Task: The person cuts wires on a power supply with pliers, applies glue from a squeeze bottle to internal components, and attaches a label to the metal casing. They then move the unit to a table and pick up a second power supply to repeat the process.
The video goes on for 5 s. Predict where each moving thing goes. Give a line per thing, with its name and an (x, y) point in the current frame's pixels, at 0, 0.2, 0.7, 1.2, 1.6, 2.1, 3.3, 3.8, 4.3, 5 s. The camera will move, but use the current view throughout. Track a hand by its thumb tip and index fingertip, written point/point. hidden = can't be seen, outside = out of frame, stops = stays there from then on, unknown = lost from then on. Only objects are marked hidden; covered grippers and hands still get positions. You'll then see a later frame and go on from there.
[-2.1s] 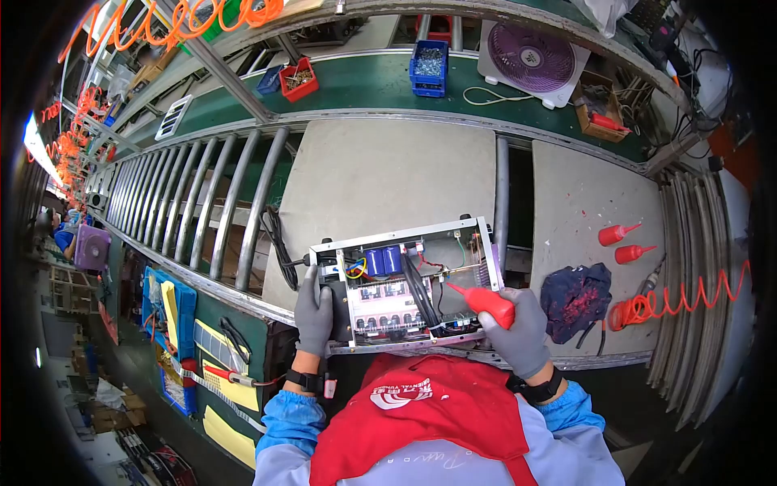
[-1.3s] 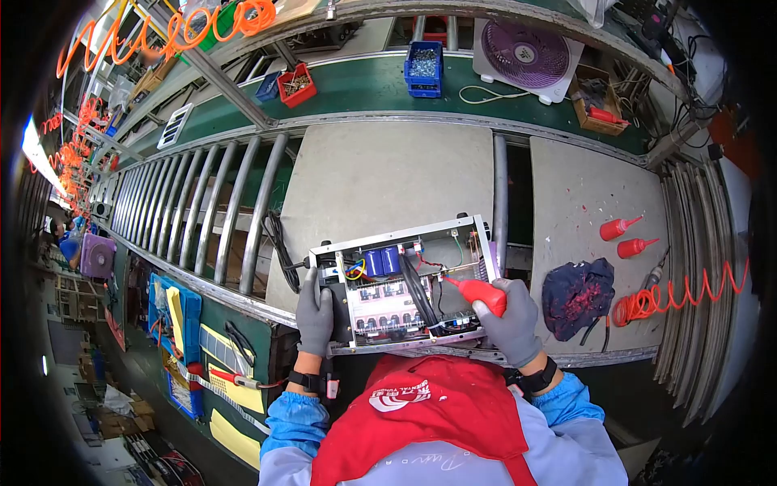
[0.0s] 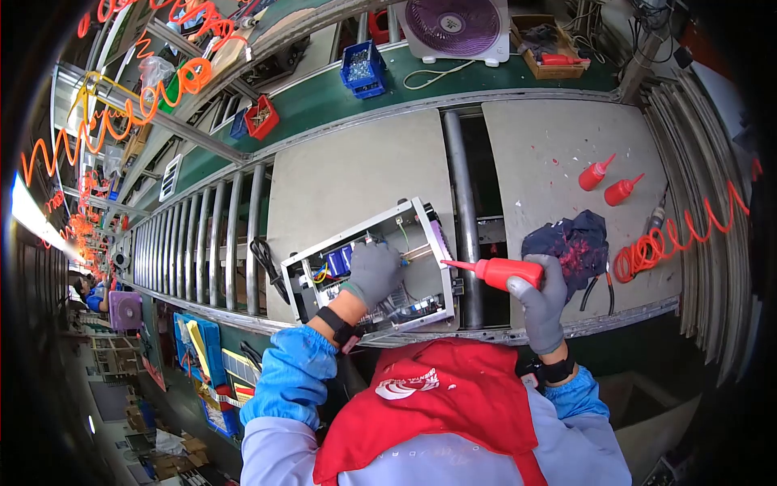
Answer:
open metal-framed power supply: (370, 272) (369, 276) (369, 281) (365, 285) (365, 283) (366, 282) (367, 282) (341, 245) (344, 225) (334, 228)
red glue squeeze bottle: (506, 272) (489, 306) (441, 346) (433, 343) (436, 342) (439, 342) (531, 350) (491, 303) (428, 237) (421, 218)
left hand: (401, 272)/(388, 259) (402, 277)/(391, 254) (308, 317)/(301, 309) (307, 317)/(304, 311) (306, 317)/(304, 312) (306, 317)/(306, 313) (366, 335)/(363, 322) (314, 229)/(311, 216) (322, 220)/(312, 201) (321, 218)/(309, 201)
right hand: (514, 281)/(526, 263) (492, 317)/(512, 293) (437, 358)/(459, 340) (430, 353)/(450, 337) (433, 352)/(452, 337) (435, 350)/(455, 337) (555, 362)/(548, 344) (487, 319)/(521, 299) (421, 253)/(446, 231) (414, 229)/(440, 207)

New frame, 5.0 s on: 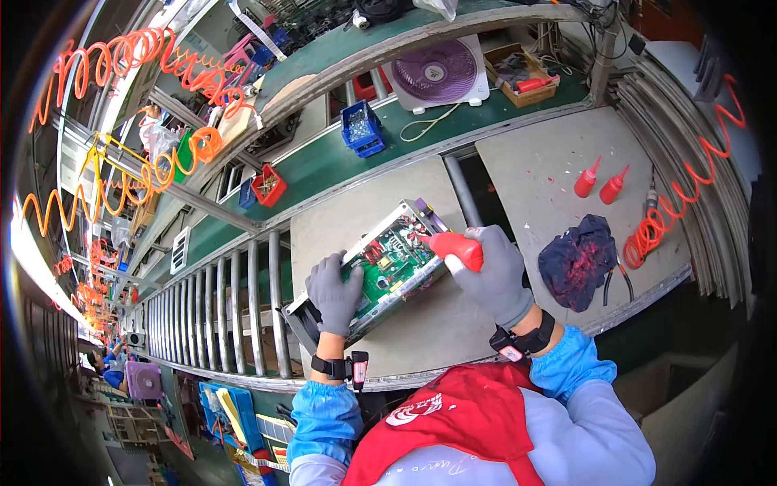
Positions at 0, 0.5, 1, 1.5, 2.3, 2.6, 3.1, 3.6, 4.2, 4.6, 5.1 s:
open metal-framed power supply: (370, 276) (372, 276) (370, 292) (386, 290) (374, 300) (376, 299) (386, 291) (386, 288) (385, 289) (383, 291) (382, 295)
red glue squeeze bottle: (455, 248) (452, 262) (470, 271) (474, 279) (486, 282) (488, 283) (488, 280) (485, 278) (487, 280) (491, 280) (485, 284)
left hand: (357, 269)/(343, 254) (360, 275)/(346, 259) (365, 286)/(350, 270) (367, 291)/(351, 275) stops
right hand: (451, 259)/(470, 235) (450, 274)/(466, 253) (469, 285)/(491, 262) (468, 294)/(497, 269) (485, 294)/(506, 272) (487, 293)/(509, 270) (484, 291)/(507, 266) (479, 288)/(501, 262) (481, 290)/(503, 263) (486, 292)/(506, 265) (481, 294)/(500, 267)

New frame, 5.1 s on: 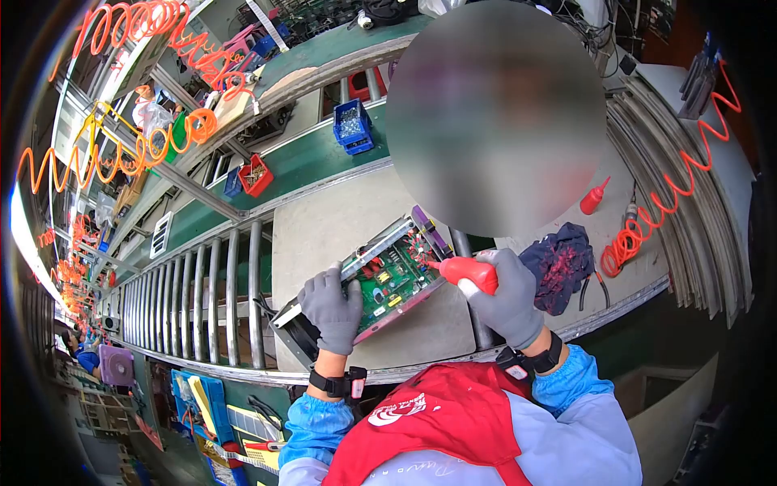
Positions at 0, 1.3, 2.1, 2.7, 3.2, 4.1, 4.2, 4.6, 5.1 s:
open metal-framed power supply: (364, 283) (355, 295) (347, 281) (339, 278) stops
red glue squeeze bottle: (467, 273) (486, 275) (490, 254) (406, 236) (403, 234) (413, 236) (411, 241) (398, 242) (400, 240)
left hand: (352, 283)/(339, 265) (388, 336)/(376, 320) (329, 266)/(319, 259) (326, 258)/(315, 249) (328, 260)/(315, 251) (324, 257)/(313, 246) stops
right hand: (463, 283)/(483, 257) (494, 285)/(506, 261) (501, 265)/(515, 241) (409, 249)/(419, 230) (406, 246)/(415, 230) (413, 250)/(426, 227) (412, 254)/(426, 231) (400, 254)/(411, 232) (403, 251)/(413, 229)

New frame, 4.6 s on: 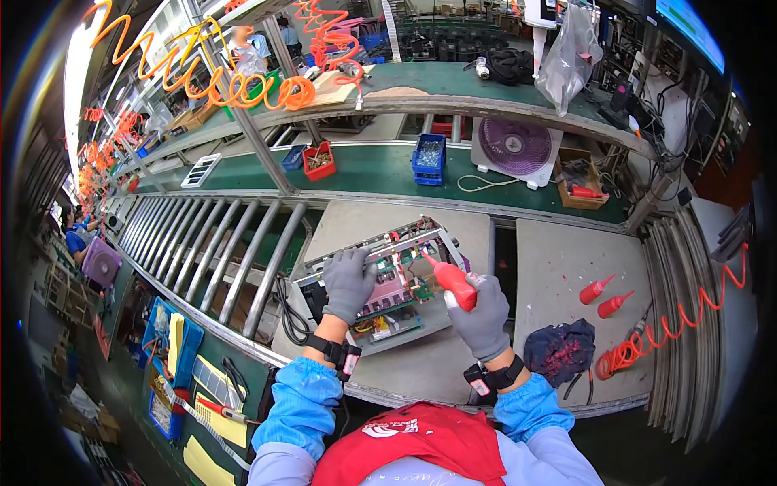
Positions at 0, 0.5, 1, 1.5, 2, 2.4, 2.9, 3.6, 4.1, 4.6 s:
red glue squeeze bottle: (454, 283) (457, 281) (451, 288) (443, 289) (446, 288) (448, 290) (489, 311) (477, 319) (460, 305) (440, 292)
right hand: (451, 293)/(469, 278) (454, 292)/(472, 277) (448, 297)/(467, 281) (442, 297)/(458, 281) (444, 298)/(462, 282) (446, 299)/(464, 282) (486, 320)/(506, 302) (475, 327)/(487, 315) (457, 313)/(473, 297) (438, 300)/(450, 283)

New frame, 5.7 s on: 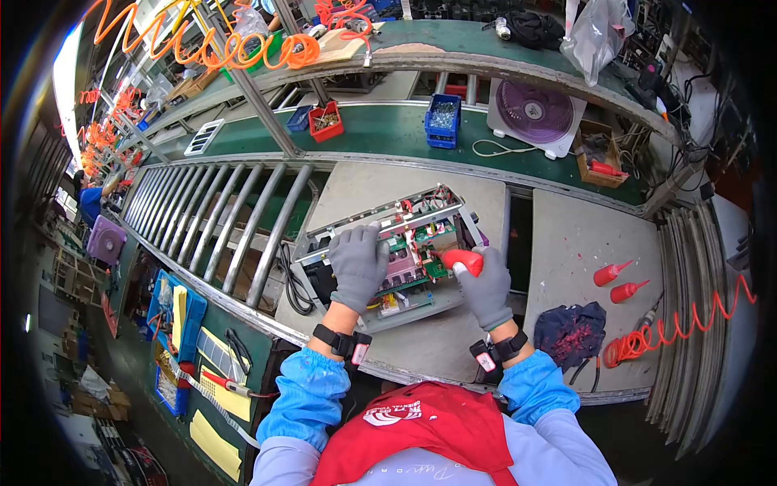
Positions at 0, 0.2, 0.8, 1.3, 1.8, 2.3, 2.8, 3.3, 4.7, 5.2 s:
red glue squeeze bottle: (461, 261) (469, 265) (449, 314) (441, 311) (445, 303) (420, 319) (400, 324) (404, 328) (407, 302) (384, 312)
right hand: (458, 267)/(475, 251) (467, 271)/(485, 254) (447, 320)/(462, 298) (437, 319)/(451, 299) (443, 308)/(459, 293) (426, 323)/(440, 303) (411, 328)/(422, 308) (417, 330)/(426, 311) (423, 296)/(437, 281) (407, 309)/(411, 294)

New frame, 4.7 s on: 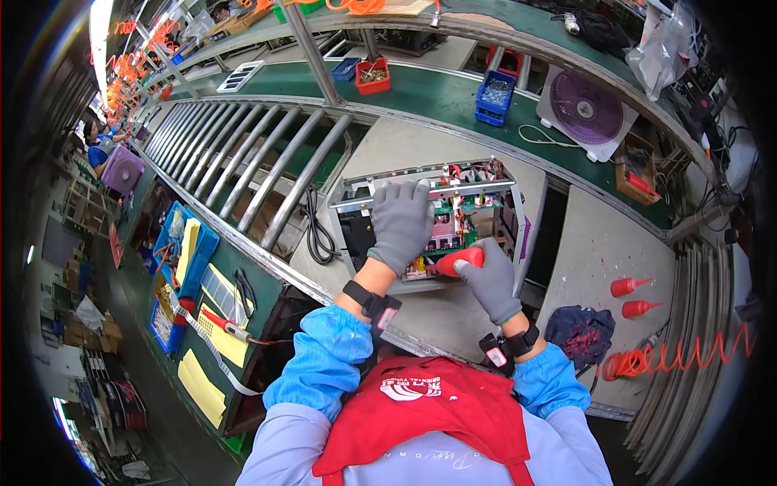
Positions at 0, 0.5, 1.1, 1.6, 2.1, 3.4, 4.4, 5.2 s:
open metal-framed power supply: (430, 226) (427, 228) (428, 227) (426, 227) (425, 223) (450, 228) (433, 215) (438, 213)
red glue squeeze bottle: (459, 261) (442, 266) (438, 281) (438, 259) (439, 255) (606, 342) (595, 334) (595, 334)
left hand: (428, 205)/(425, 184) (428, 208)/(426, 187) (427, 207)/(425, 184) (428, 205)/(425, 182) (428, 204)/(424, 180) (428, 206)/(425, 183) (432, 206)/(428, 181) (437, 196)/(435, 171)
right hand: (458, 264)/(474, 251) (442, 273)/(450, 258) (444, 289)/(455, 266) (445, 265)/(459, 250) (442, 264)/(456, 249) (598, 352)/(602, 355) (472, 236)/(470, 233) (497, 249)/(488, 232)

